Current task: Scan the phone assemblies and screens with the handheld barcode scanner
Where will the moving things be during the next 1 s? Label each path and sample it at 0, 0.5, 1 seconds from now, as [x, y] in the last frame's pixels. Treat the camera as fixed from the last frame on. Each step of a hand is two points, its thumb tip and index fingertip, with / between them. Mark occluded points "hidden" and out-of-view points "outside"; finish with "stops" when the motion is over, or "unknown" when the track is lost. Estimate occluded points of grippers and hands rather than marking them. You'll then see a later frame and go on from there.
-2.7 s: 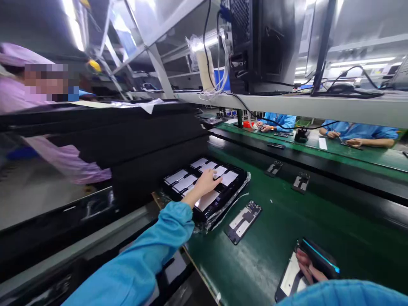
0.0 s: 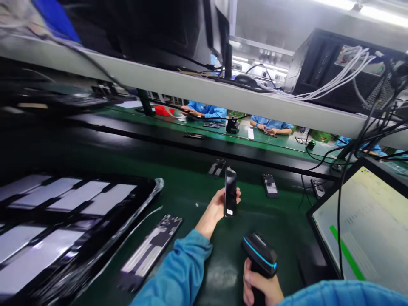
black handheld barcode scanner: hidden [251, 280] [245, 240]
black phone assembly: [230, 191] [231, 213] [240, 223]
left hand: [229, 185]/[238, 187] [219, 218]/[231, 206] [229, 226]/[240, 220]

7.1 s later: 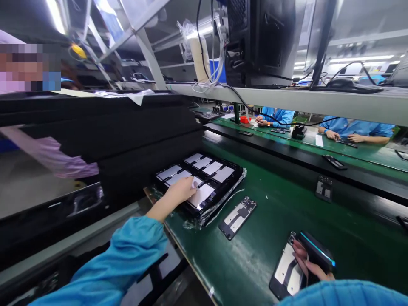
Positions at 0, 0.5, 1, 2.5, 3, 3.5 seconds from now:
black handheld barcode scanner: [316, 256] [312, 274] [315, 271] hidden hidden [344, 289]
black phone assembly: [288, 269] [288, 269] [288, 269] hidden [327, 258] [325, 270]
thin white rectangular panel: [194, 184] [284, 218] [284, 219] hidden hidden hidden
left hand: [192, 188]/[192, 184] [286, 207]/[284, 201] [288, 213]/[289, 208] unknown
right hand: [305, 254]/[299, 251] [304, 281]/[300, 269] [306, 274]/[301, 259] unknown

